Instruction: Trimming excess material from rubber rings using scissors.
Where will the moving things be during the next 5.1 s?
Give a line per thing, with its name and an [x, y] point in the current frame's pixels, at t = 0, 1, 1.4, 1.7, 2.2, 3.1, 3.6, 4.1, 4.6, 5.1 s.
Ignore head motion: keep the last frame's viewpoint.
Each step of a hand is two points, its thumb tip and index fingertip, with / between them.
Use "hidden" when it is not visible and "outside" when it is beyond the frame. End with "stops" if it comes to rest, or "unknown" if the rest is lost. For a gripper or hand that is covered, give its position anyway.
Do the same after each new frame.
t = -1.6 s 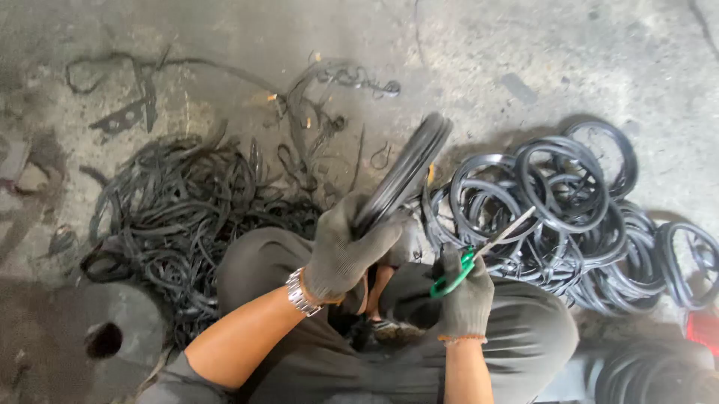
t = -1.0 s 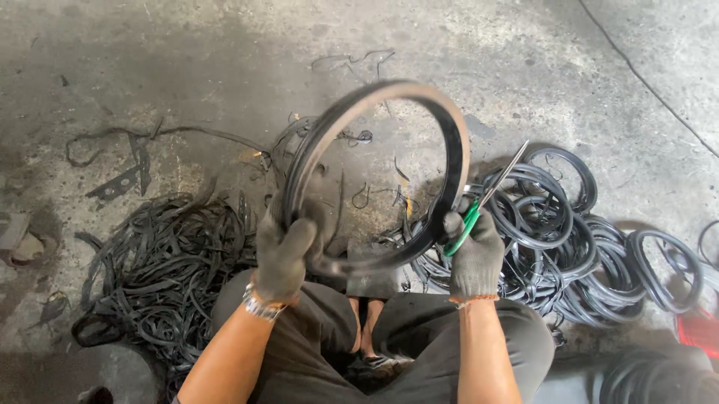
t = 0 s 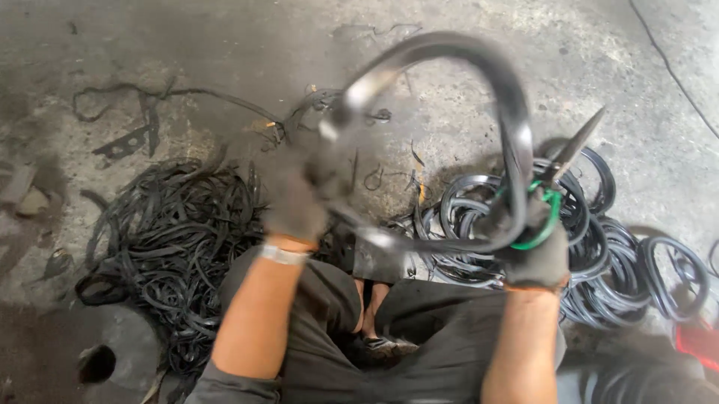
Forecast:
black rubber ring: [425, 144] [341, 175] [341, 186] [332, 187] [326, 195] [327, 191] [329, 194] [334, 195] [339, 196] [350, 198]
green-handled scissors: [550, 180] [438, 225] [408, 244] [404, 250] [392, 262] [396, 257] [394, 261] [395, 259] [396, 256] [413, 250]
left hand: [308, 136]/[346, 146] [337, 160]/[349, 155] [313, 163]/[337, 157] [303, 158]/[334, 157] [286, 160]/[310, 159] [289, 168]/[324, 165] [298, 172]/[317, 163] [304, 176]/[310, 162] [323, 183]/[323, 170] [327, 168]/[356, 165]
right hand: [541, 193]/[515, 191] [438, 239]/[445, 216] [411, 266]/[418, 243] [405, 276]/[417, 246] [395, 289]/[410, 256] [399, 284]/[412, 253] [396, 288]/[409, 259] [395, 285]/[412, 257] [394, 283]/[413, 259] [417, 271]/[425, 247]

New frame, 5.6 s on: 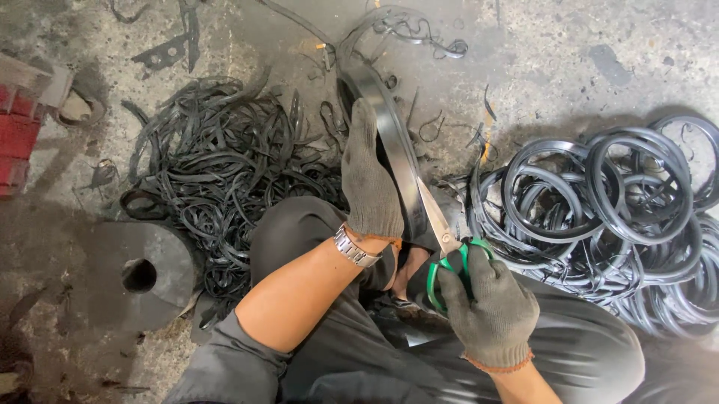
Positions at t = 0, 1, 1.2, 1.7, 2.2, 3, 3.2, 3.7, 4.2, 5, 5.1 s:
black rubber ring: [388, 153] [409, 162] [397, 156] [384, 146] [386, 148] [397, 158] [392, 156] [394, 159] [402, 157] [460, 177] [455, 181]
green-handled scissors: [447, 241] [470, 241] [453, 243] [441, 244] [443, 243] [450, 245] [447, 243] [450, 243] [460, 242] [486, 230] [470, 235]
left hand: [375, 128]/[368, 103] [375, 105]/[423, 114] [351, 98]/[407, 108] [357, 133]/[375, 128] [356, 113]/[392, 117] [356, 105]/[395, 116] [356, 105]/[394, 119] [371, 131]/[378, 115] [390, 132]/[401, 120] [443, 152]/[467, 155] [434, 129]/[480, 144]
right hand: [440, 273]/[472, 244] [470, 269]/[488, 244] [451, 271]/[470, 245] [434, 276]/[463, 250] [435, 275]/[468, 249] [448, 274]/[472, 245] [439, 273]/[472, 249] [442, 275]/[476, 250] [452, 272]/[481, 255] [454, 267]/[474, 236] [446, 268]/[465, 240]

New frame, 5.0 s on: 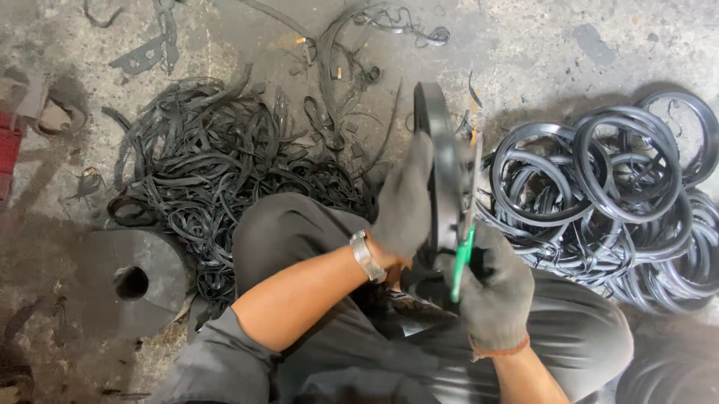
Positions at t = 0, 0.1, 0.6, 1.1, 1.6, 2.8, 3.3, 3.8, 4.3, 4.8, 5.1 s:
black rubber ring: [438, 168] [434, 173] [386, 152] [359, 146] [359, 145] [382, 145] [380, 145] [375, 143] [390, 150] [411, 160] [425, 178]
green-handled scissors: [469, 220] [453, 226] [475, 218] [426, 248] [429, 243] [442, 234] [440, 238] [438, 235] [450, 232] [465, 221] [492, 214]
left hand: [418, 144]/[445, 146] [409, 121]/[458, 134] [357, 90]/[403, 112] [324, 109]/[359, 107] [335, 138]/[358, 128] [375, 138]/[367, 106] [347, 114]/[361, 95] [361, 123]/[372, 106] [397, 138]/[406, 130] [430, 157]/[449, 169] [440, 156]/[461, 181]
right hand: [439, 259]/[457, 227] [431, 261]/[449, 232] [469, 249]/[482, 226] [427, 282]/[447, 247] [426, 277]/[448, 244] [435, 267]/[463, 247] [431, 270]/[452, 254] [433, 266]/[457, 244] [443, 262]/[468, 239] [459, 251]/[480, 231] [490, 234]/[498, 220]

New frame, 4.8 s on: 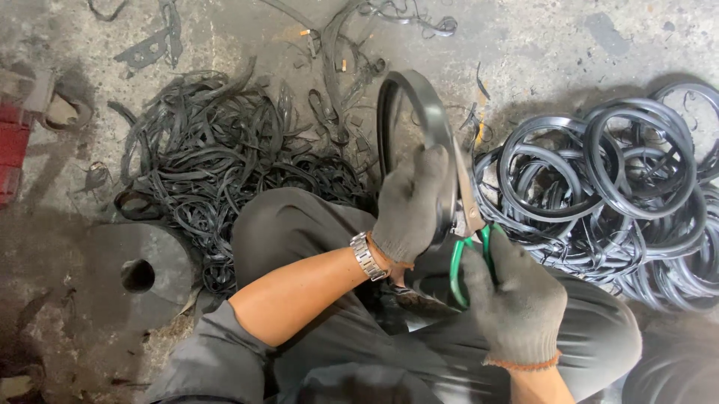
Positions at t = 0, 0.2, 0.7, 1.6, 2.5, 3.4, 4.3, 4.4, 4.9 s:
black rubber ring: [417, 157] [430, 175] [428, 155] [378, 136] [403, 150] [392, 147] [390, 140] [382, 138] [375, 142]
green-handled scissors: [472, 220] [500, 212] [478, 217] [431, 229] [453, 219] [438, 227] [444, 229] [435, 232] [430, 230]
left hand: [436, 154]/[455, 167] [447, 153]/[467, 179] [406, 114]/[441, 138] [354, 110]/[360, 86] [395, 126]/[414, 118] [389, 146]/[385, 115] [363, 97]/[402, 106] [350, 108]/[366, 86] [339, 97]/[367, 86]
right hand: [465, 251]/[487, 230] [497, 234]/[505, 219] [479, 246]/[490, 227] [425, 262]/[448, 246] [446, 249]/[464, 229] [427, 260]/[458, 238] [441, 259]/[460, 235] [434, 264]/[454, 236] [424, 259]/[451, 252]

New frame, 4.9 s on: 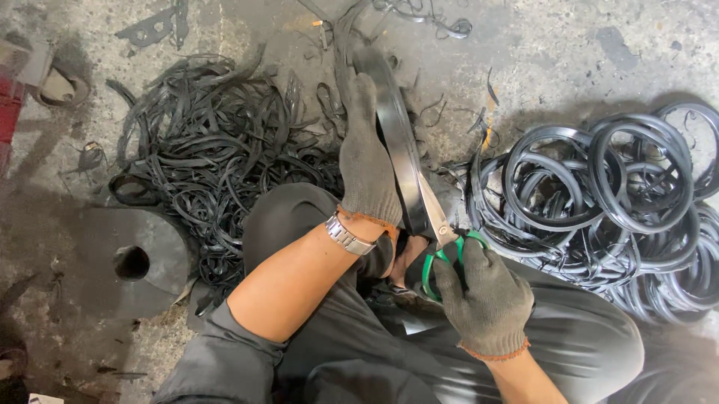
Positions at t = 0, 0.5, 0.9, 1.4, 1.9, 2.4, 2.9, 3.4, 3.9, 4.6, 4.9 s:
black rubber ring: [393, 140] [403, 142] [406, 138] [428, 151] [446, 175] [391, 126] [386, 133] [386, 134] [391, 131] stops
green-handled scissors: [444, 232] [455, 229] [459, 231] [480, 217] [524, 206] [453, 217] [442, 227] stops
left hand: [361, 93]/[388, 83] [406, 133]/[400, 98] [414, 137]/[412, 110] [449, 152]/[462, 169] [423, 122]/[451, 130] [382, 111]/[378, 79] [351, 96]/[363, 73] [359, 104]/[362, 79] [367, 108]/[362, 76] [377, 111]/[376, 84] [366, 100]/[383, 82]
right hand: [436, 261]/[464, 256] [446, 260]/[472, 250] [448, 262]/[476, 255] [467, 244]/[493, 239] [516, 231]/[530, 215] [447, 249]/[468, 223] [439, 259]/[463, 229] [439, 260]/[464, 230] [437, 255]/[465, 243] [436, 263]/[462, 238] [435, 255]/[465, 244]

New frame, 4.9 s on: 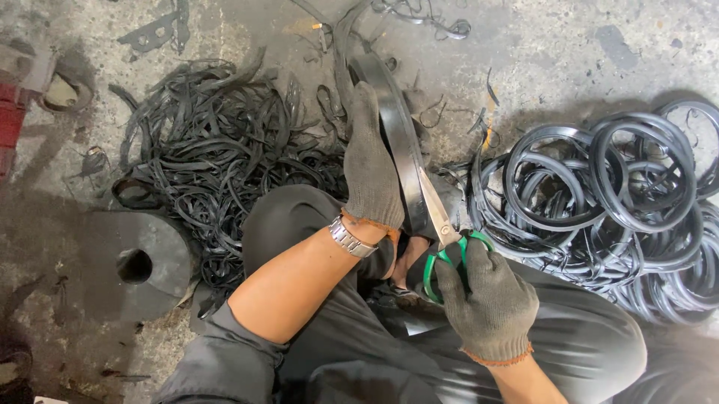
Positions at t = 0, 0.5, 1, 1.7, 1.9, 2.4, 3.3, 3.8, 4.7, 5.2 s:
black rubber ring: [394, 141] [396, 142] [409, 147] [439, 169] [445, 189] [397, 131] [379, 130] [396, 139] [391, 137] [389, 139]
green-handled scissors: [446, 232] [452, 232] [462, 230] [513, 204] [522, 210] [467, 225] [444, 229] [452, 225] [444, 234] [441, 231]
left hand: [367, 107]/[383, 89] [401, 129]/[385, 101] [405, 128]/[432, 146] [456, 156]/[468, 178] [439, 151]/[452, 147] [404, 118]/[388, 83] [374, 114]/[370, 84] [393, 115]/[402, 102] [354, 86]/[388, 81] [363, 110]/[389, 104]
right hand: [437, 262]/[467, 250] [443, 262]/[473, 252] [452, 262]/[482, 244] [508, 224]/[523, 212] [519, 234]/[536, 217] [460, 256]/[485, 230] [435, 258]/[465, 240] [440, 255]/[467, 249] [439, 264]/[466, 241] [433, 257]/[462, 246]

